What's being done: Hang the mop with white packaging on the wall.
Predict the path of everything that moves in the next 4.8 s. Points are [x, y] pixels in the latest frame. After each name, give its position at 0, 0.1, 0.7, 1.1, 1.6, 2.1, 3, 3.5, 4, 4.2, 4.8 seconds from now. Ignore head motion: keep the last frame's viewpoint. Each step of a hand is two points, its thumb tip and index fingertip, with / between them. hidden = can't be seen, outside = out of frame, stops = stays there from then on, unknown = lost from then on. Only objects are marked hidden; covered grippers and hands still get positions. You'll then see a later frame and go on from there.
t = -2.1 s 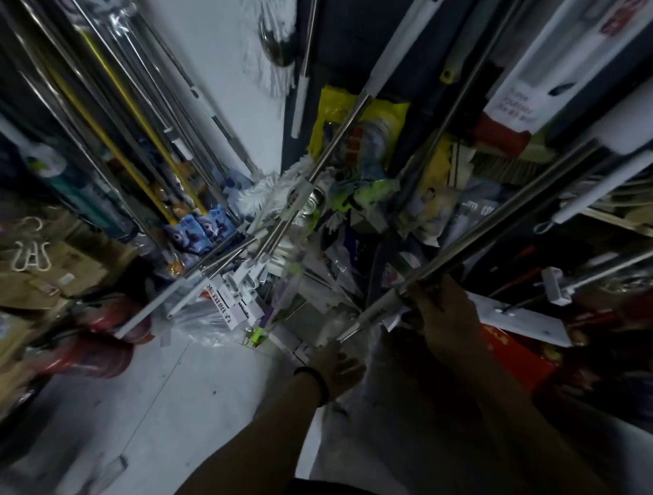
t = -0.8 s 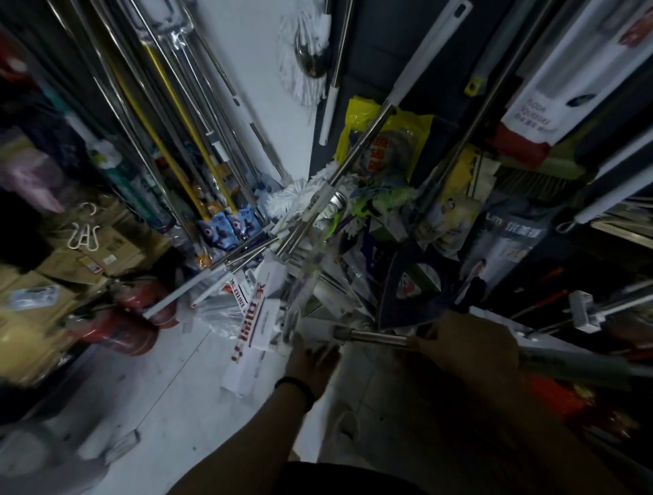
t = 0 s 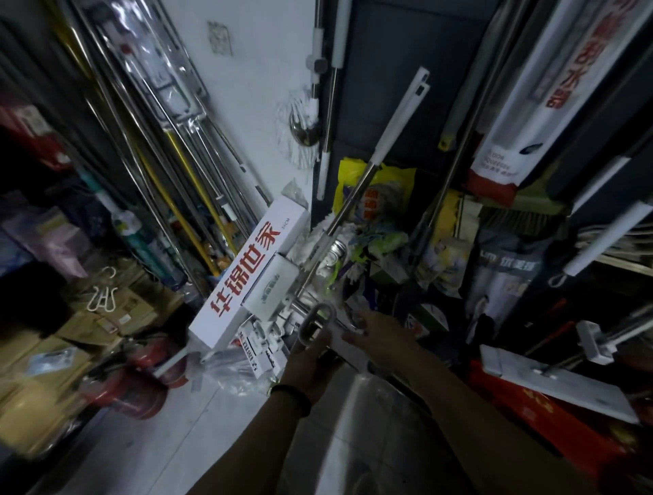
wide sponge mop with white packaging: [342, 345] [346, 343] [357, 249] [434, 62] outside outside outside [488, 74] stops
narrow sponge mop with white packaging: [347, 209] [347, 209] [347, 209] [347, 209] [347, 209] [347, 209] [347, 209] [347, 209] [347, 209] [347, 209] [349, 190]
left hand: [331, 335]/[327, 321] [334, 333]/[330, 315] [330, 219]/[330, 196] outside unknown
right hand: [341, 333]/[352, 312] [334, 320]/[339, 309] [360, 213]/[352, 204] outside unknown

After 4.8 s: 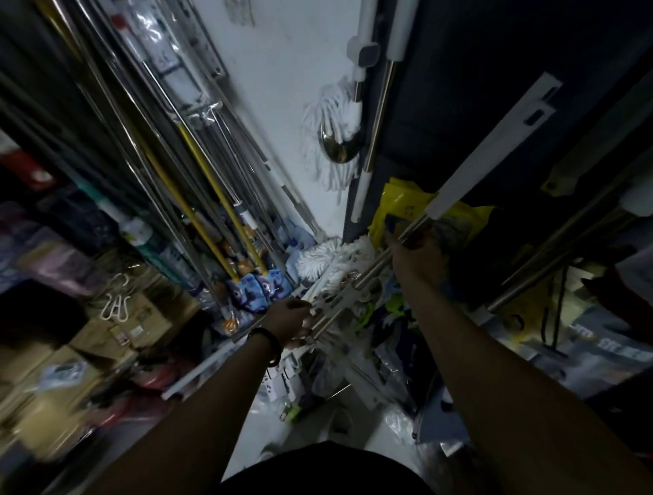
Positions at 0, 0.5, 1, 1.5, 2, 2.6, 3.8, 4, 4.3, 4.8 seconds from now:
narrow sponge mop with white packaging: [393, 250] [331, 282] [280, 316] [250, 350] [233, 355] [272, 362] [318, 433] [318, 413] [301, 386] [248, 346]
left hand: [310, 312]/[312, 311] [270, 332]/[274, 331] [217, 377]/[223, 381] [230, 428]/[235, 437] [219, 409]/[238, 418] [244, 420]/[252, 413] [317, 403]/[318, 406] [337, 400]/[336, 397] [329, 390]/[330, 382] [226, 312]/[221, 291]
right hand: [385, 225]/[410, 236] [303, 298]/[310, 311] [247, 333]/[263, 341] [227, 360]/[243, 368] [211, 362]/[224, 373] [235, 388]/[240, 389] [379, 448]/[407, 470] [356, 429]/[362, 441] [331, 400]/[334, 404] [314, 397]/[308, 401]

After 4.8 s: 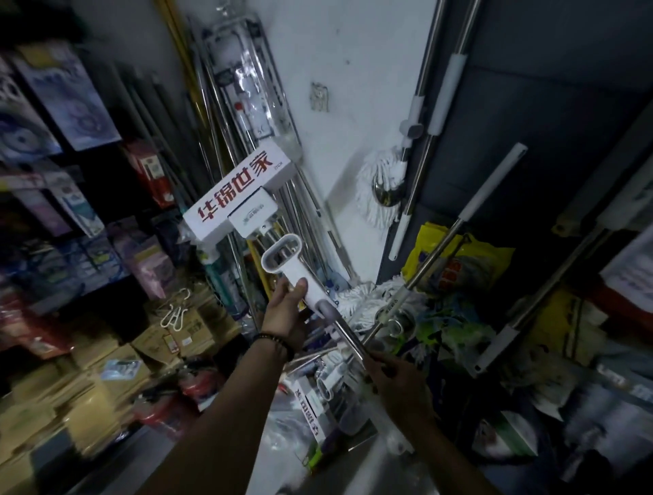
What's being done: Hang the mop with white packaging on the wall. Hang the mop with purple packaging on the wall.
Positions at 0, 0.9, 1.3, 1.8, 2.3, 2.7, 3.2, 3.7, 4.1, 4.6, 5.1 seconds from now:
narrow sponge mop with white packaging: [321, 306] [380, 164] [406, 15] outside outside outside outside [415, 181] stops
narrow sponge mop with white packaging: [428, 263] [428, 263] [428, 263] [428, 263] [428, 263] [428, 263] [428, 263] [428, 263] [428, 263] [428, 263] [413, 262]
left hand: [306, 283]/[301, 273] [352, 86]/[358, 57] outside outside outside outside outside outside [370, 198]/[374, 198] [369, 266]/[372, 268] [363, 276]/[364, 277]
right hand: [364, 359]/[360, 360] [360, 74]/[361, 62] outside outside outside outside outside outside [409, 198]/[407, 203] [402, 256]/[411, 257] [404, 255]/[401, 265]

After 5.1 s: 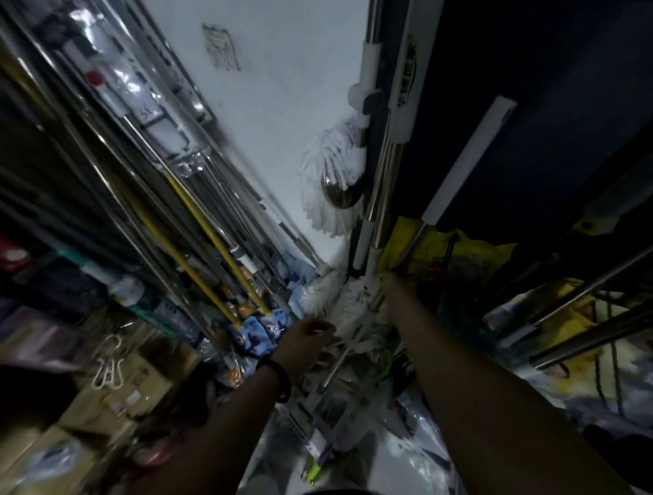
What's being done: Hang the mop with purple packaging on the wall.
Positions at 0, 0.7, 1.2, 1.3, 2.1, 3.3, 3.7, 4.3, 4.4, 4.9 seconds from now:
narrow sponge mop with white packaging: [393, 281] [295, 353] [203, 479] outside outside outside outside outside outside [53, 392]
left hand: [332, 333]/[334, 333] [270, 404]/[275, 406] [237, 475]/[244, 486] [243, 463]/[256, 478] outside outside outside [278, 461]/[273, 410] [265, 444]/[260, 394] [131, 236]/[152, 211]
right hand: [380, 270]/[378, 282] [290, 357]/[305, 347] [246, 431]/[259, 435] [242, 442]/[257, 448] outside outside outside [259, 434]/[284, 393] [252, 399]/[279, 367] [202, 215]/[184, 218]

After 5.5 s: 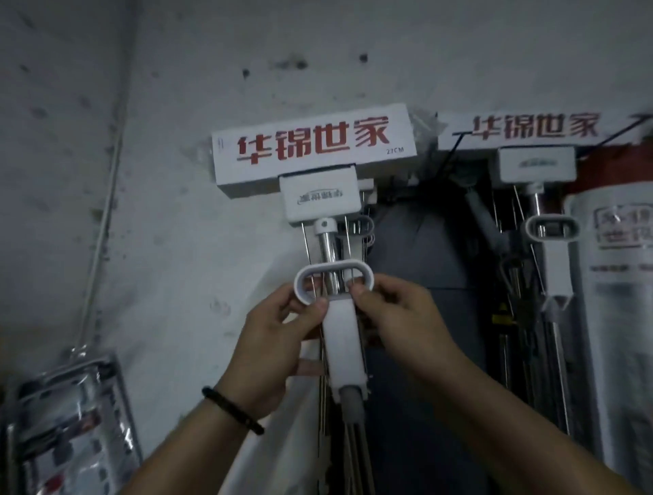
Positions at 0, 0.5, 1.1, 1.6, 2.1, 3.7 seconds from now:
narrow sponge mop with white packaging: [344, 342] [346, 246] [346, 265] outside stops
left hand: [325, 299]/[330, 290] [342, 197]/[345, 195] [348, 228]/[349, 228] [355, 315]/[355, 310] outside outside
right hand: [354, 283]/[345, 296] [363, 192]/[356, 203] [362, 228]/[364, 238] [372, 311]/[377, 321] outside unknown

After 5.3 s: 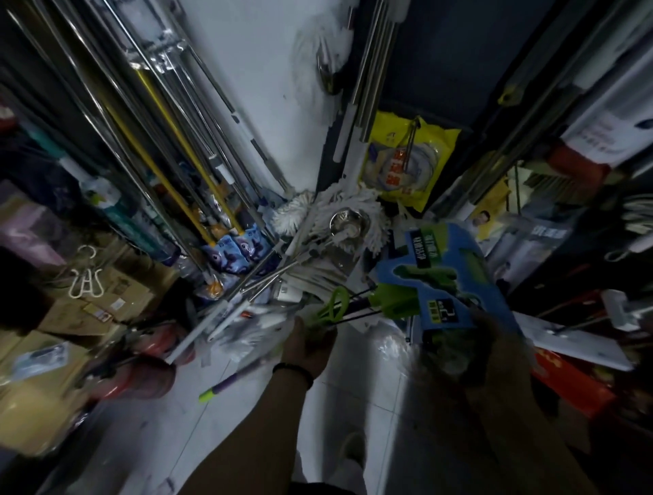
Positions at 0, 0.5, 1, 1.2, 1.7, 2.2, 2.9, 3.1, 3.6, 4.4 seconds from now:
purple and green mop in plastic wrap: hidden hidden [328, 243] [361, 218] [436, 90] outside hidden hidden hidden hidden

